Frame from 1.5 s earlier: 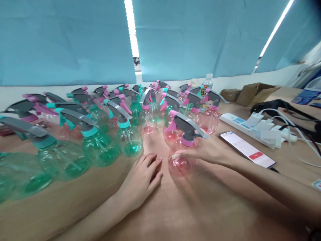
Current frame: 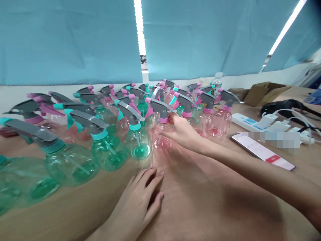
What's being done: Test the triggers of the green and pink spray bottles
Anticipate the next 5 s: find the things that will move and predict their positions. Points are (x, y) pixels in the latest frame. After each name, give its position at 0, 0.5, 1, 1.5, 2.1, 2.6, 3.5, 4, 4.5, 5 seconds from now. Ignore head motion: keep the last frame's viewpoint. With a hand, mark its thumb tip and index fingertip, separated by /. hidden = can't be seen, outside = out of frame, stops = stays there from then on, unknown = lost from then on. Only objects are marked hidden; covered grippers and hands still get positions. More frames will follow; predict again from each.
pink spray bottle: (186, 116) (186, 116) (187, 121) (190, 124) (219, 152) (234, 163) (209, 152) (214, 152) (211, 150) (207, 151)
left hand: (158, 192)/(165, 177) (161, 188)/(167, 174) (168, 184)/(174, 175) (168, 181)/(173, 173) (170, 183)/(177, 175) (170, 184)/(177, 175) (167, 183)/(169, 167) unknown
right hand: (158, 131)/(163, 118) (192, 129)/(190, 126) (182, 121)/(189, 110) (181, 124)/(188, 122) (205, 149)/(200, 138) (214, 162)/(206, 147) (191, 140)/(187, 134) (195, 145)/(195, 147) (194, 144)/(193, 142) (195, 144)/(193, 142)

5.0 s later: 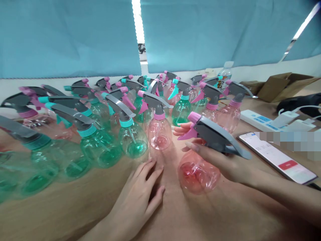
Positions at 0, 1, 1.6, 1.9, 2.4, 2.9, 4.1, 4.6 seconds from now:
right hand: (191, 146)/(189, 143) (190, 147)/(189, 148) (190, 144)/(191, 148) (189, 144)/(188, 147) (190, 143)/(191, 148) (190, 145)/(193, 150) (191, 146)/(187, 138) (189, 147)/(183, 133)

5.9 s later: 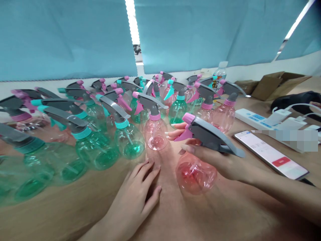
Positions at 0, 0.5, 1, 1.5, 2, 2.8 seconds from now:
right hand: (183, 147)/(178, 141) (182, 146)/(186, 144) (183, 145)/(177, 140) (183, 147)/(177, 141) (181, 153)/(172, 126) (187, 151)/(174, 126)

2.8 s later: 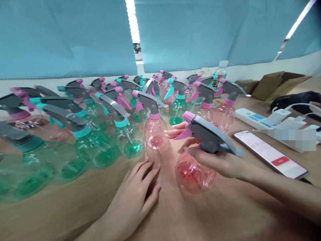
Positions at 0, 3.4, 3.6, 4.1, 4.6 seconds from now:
right hand: (187, 149)/(174, 125) (190, 151)/(179, 137) (192, 150)/(183, 140) (193, 152)/(188, 148) (188, 151)/(177, 137)

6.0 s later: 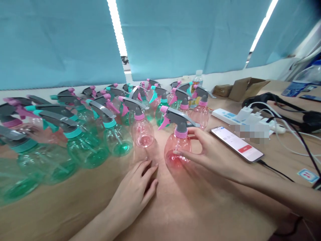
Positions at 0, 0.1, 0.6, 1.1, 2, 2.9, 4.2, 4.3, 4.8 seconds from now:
pink spray bottle: (179, 142) (178, 138) (170, 123) (164, 119) (160, 113) stops
pink spray bottle: (184, 109) (184, 109) (184, 109) (184, 109) (184, 109) (185, 112) (163, 177) (156, 179) (145, 163)
left hand: (155, 179)/(158, 168) (157, 178)/(161, 168) (162, 171)/(166, 161) (162, 166)/(167, 157) (162, 165)/(169, 158) (176, 160)/(184, 155) (178, 205)/(165, 158) (174, 209)/(164, 165) (154, 190)/(151, 162)
right hand: (181, 152)/(181, 133) (180, 148)/(181, 130) (169, 131)/(172, 118) (164, 127)/(169, 117) (189, 115)/(191, 116) (180, 112)/(187, 113) (145, 183)/(146, 149) (132, 186)/(134, 156) (135, 156)/(142, 151)

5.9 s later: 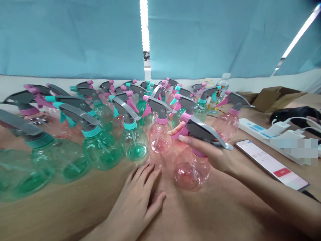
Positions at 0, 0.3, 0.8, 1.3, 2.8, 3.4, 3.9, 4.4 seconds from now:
right hand: (181, 139)/(187, 141) (181, 147)/(183, 147) (187, 148)/(177, 141) (188, 148)/(183, 141) (196, 152)/(209, 150) (189, 150)/(177, 135) (188, 149)/(178, 134) (189, 150)/(180, 140)

